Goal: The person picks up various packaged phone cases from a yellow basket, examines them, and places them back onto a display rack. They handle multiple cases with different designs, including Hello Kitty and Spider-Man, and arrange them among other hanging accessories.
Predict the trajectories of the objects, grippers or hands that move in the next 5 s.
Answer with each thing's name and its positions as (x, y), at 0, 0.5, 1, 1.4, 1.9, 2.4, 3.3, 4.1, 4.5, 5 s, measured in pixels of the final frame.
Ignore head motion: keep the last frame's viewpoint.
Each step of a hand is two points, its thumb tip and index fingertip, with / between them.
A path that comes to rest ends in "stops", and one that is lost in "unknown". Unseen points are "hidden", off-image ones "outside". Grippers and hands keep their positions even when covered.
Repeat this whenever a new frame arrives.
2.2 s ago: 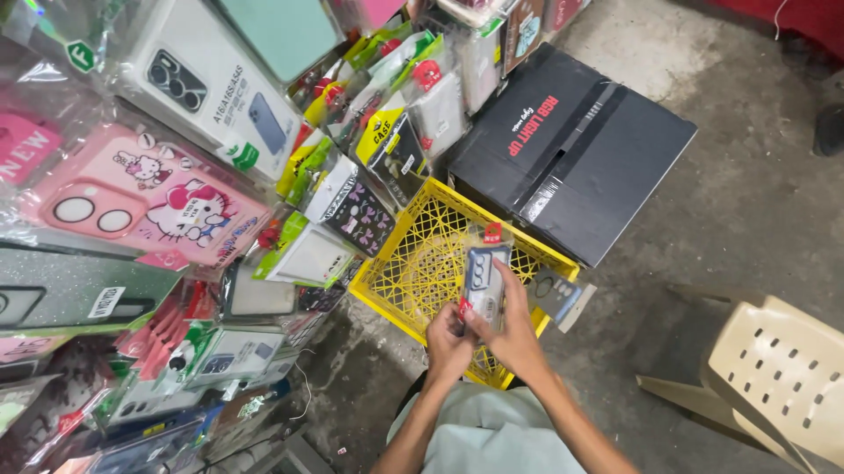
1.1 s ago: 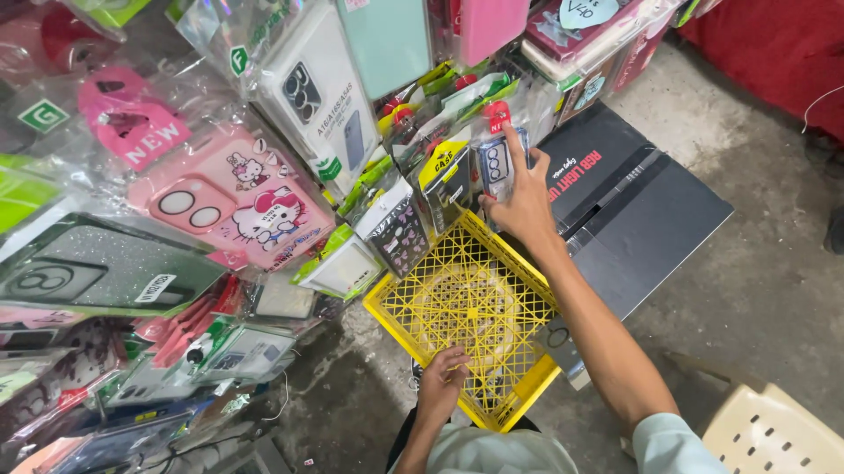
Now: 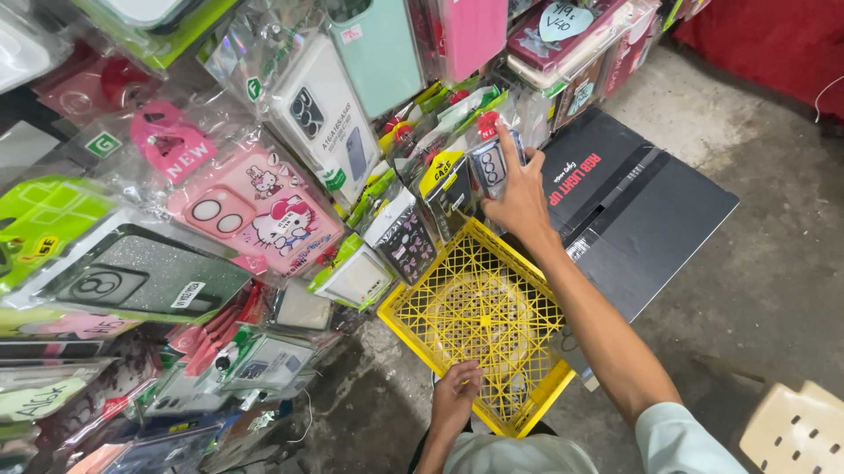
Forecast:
blue phone case with black ring: (570, 348) (570, 348) (591, 351) (566, 343) (533, 350) (515, 325) (514, 327) (501, 346) (487, 326) (456, 208)
left hand: (479, 381)/(476, 363) (482, 380)/(480, 364) (513, 388)/(514, 372) (515, 385)/(514, 364) (497, 371)/(492, 350) (498, 370)/(490, 352) (503, 375)/(498, 356) (502, 384)/(498, 364) (489, 367)/(479, 358) (472, 262)/(466, 244)
right hand: (487, 203)/(504, 121) (526, 227)/(552, 170) (598, 354)/(641, 343) (589, 360)/(599, 346) (579, 339)/(584, 319) (519, 371)/(518, 355) (525, 371)/(523, 354) (518, 386)/(519, 349) (494, 342)/(519, 277) (439, 227)/(457, 162)

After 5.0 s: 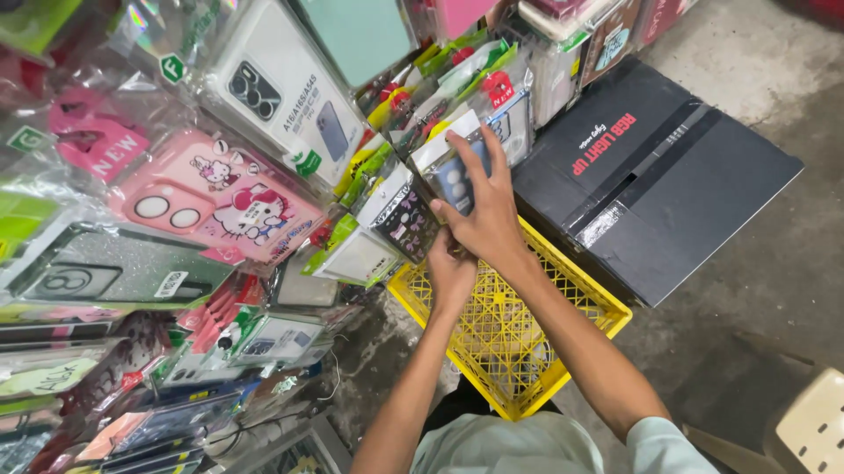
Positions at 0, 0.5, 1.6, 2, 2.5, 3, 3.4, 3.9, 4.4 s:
maroon phone case with Y19s V40 label: (561, 7) (561, 7) outside outside (567, 247) (593, 299) (636, 291) (643, 298) (624, 323)
cream phone case with pink bows: hidden hidden hidden hidden hidden hidden (592, 309) (591, 307) (566, 319)
bundle of white astronaut-print and clear phone cases: hidden hidden outside (619, 13) (537, 249) (530, 270) (532, 281) (531, 285) (529, 295)
left hand: (476, 240)/(470, 220) (483, 238)/(474, 218) (475, 345)/(471, 326) (474, 343)/(472, 324) (478, 299)/(504, 285) (547, 321)/(526, 285) (543, 328)/(525, 288) (547, 332)/(529, 299) (563, 353)/(547, 312)
right hand: (435, 207)/(452, 136) (434, 204)/(445, 131) outside outside (593, 275)/(581, 241) (599, 309)/(609, 276) (637, 304)/(631, 282) (647, 312)/(641, 289) (634, 333)/(629, 306)

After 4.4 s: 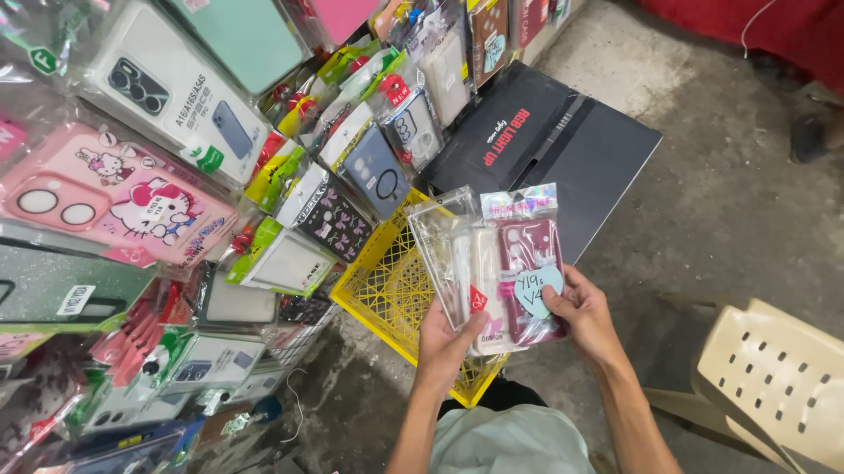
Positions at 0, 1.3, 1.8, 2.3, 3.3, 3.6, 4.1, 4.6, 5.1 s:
maroon phone case with Y19s V40 label: (533, 279) (647, 198) (583, 185) (587, 182) (577, 183) (579, 178) (578, 173) (581, 168) (582, 162)
cream phone case with pink bows: (485, 287) (611, 191) (556, 190) hidden hidden hidden hidden hidden hidden
bundle of white astronaut-print and clear phone cases: (448, 270) (556, 220) (561, 230) (569, 215) outside outside outside outside outside
left hand: (484, 316)/(468, 283) (558, 239)/(543, 227) (557, 240)/(555, 234) (562, 227)/(548, 216) (592, 203)/(568, 180) (593, 202)/(570, 174) (595, 196)/(571, 169) (596, 191)/(573, 164) (602, 183)/(574, 158)
right hand: (545, 288)/(539, 266) (645, 212)/(638, 193) (583, 202)/(600, 169) (612, 177)/(607, 161) outside outside outside outside outside

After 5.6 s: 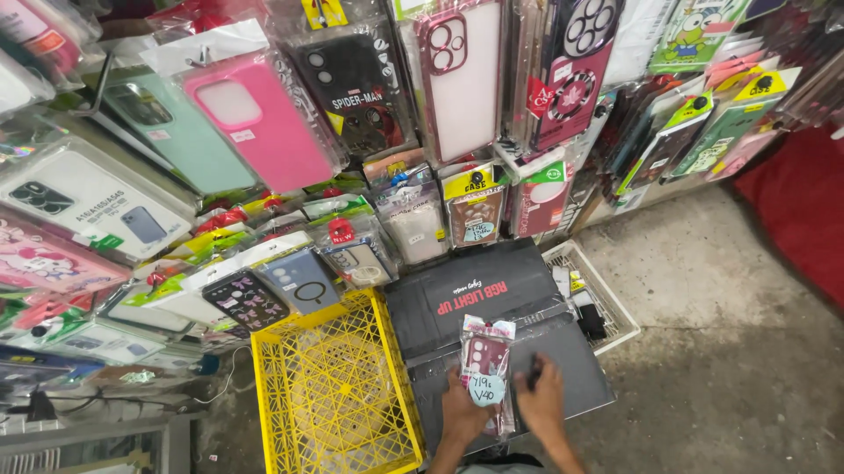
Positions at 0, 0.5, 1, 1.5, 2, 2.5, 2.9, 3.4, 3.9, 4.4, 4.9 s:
maroon phone case with Y19s V40 label: (487, 375) (446, 408) (345, 440) (372, 436) (384, 431) (196, 395) (139, 346) (137, 348) (154, 316) (165, 306) (165, 306)
cream phone case with pink bows: hidden hidden hidden (321, 426) (324, 433) (260, 441) (243, 431) (239, 437) (248, 428) (224, 421) (219, 394)
left hand: (499, 406)/(459, 367) (434, 416)/(434, 387) (329, 454)/(336, 427) (312, 449)/(320, 413) (315, 470)/(310, 420) (248, 453)/(258, 407) (231, 449)/(248, 405) (228, 453)/(246, 406) (234, 445)/(251, 403) (234, 442)/(256, 398) (227, 414)/(238, 385)
right hand: (517, 372)/(540, 353) (453, 414)/(459, 406) (342, 439)/(353, 417) (372, 441)/(390, 413) (382, 438)/(396, 407) (191, 390)/(212, 345) (130, 347)/(144, 303) (131, 354)/(138, 315) (151, 326)/(159, 284) (224, 367)/(215, 341) (218, 347)/(227, 339)

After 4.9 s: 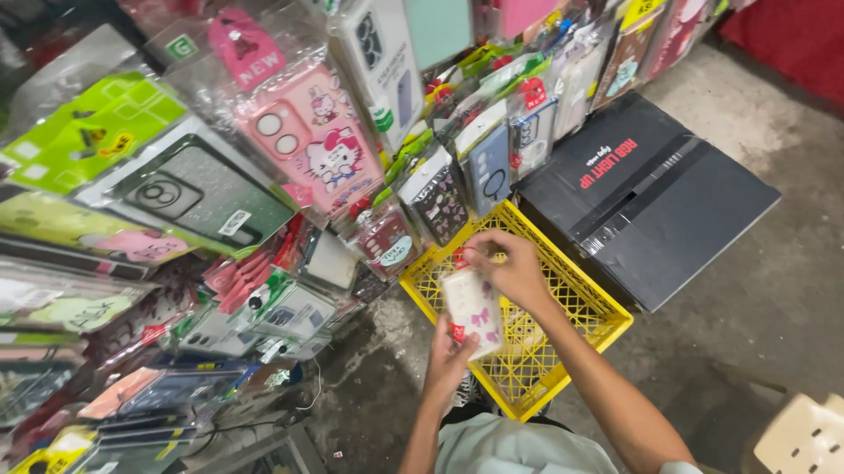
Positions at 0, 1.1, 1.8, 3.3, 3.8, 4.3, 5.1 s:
cream phone case with pink bows: (472, 311) (415, 266) (411, 272) (413, 271) (414, 279) (461, 301) (567, 328)
left hand: (478, 334)/(466, 309) (429, 297)/(424, 285) (427, 304)/(434, 300) (433, 308)/(436, 301) (438, 320)/(429, 300) (469, 347)/(466, 326) (560, 370)/(556, 362)
right hand: (468, 255)/(471, 246) (454, 252)/(460, 225) (462, 308)/(464, 297) (458, 314)/(458, 288) (458, 311)/(456, 277) (495, 347)/(490, 302) (567, 375)/(571, 352)

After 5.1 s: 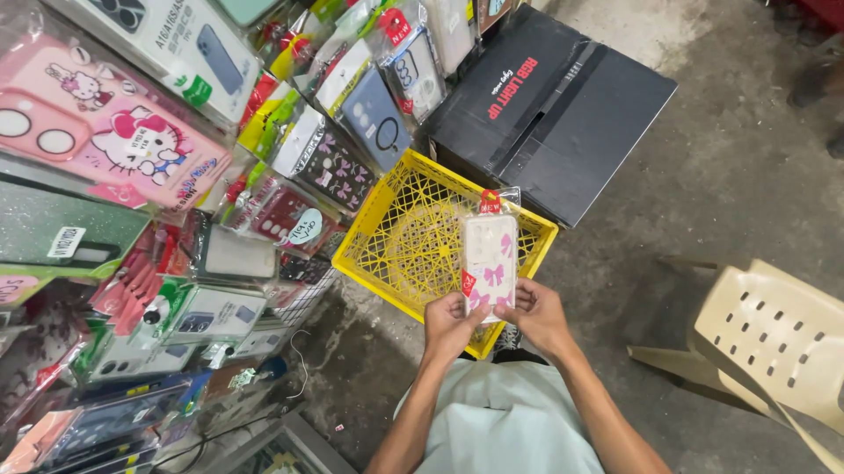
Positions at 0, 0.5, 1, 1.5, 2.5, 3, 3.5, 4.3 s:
cream phone case with pink bows: (489, 265) (477, 279) (423, 263) (309, 247) (298, 229) (324, 241) (388, 276) (438, 270)
left hand: (487, 306)/(484, 299) (487, 313)/(483, 296) (431, 285)/(420, 270) (321, 263)/(307, 255) (312, 246)/(296, 248) (340, 266)/(328, 258) (386, 285)/(390, 248) (445, 279)/(453, 242)
right hand: (495, 309)/(497, 286) (496, 319)/(494, 285) (470, 293)/(469, 256) (458, 294)/(450, 274) (529, 283)/(553, 259) (413, 275)/(412, 239) (445, 329)/(430, 302) (490, 369)/(482, 308)

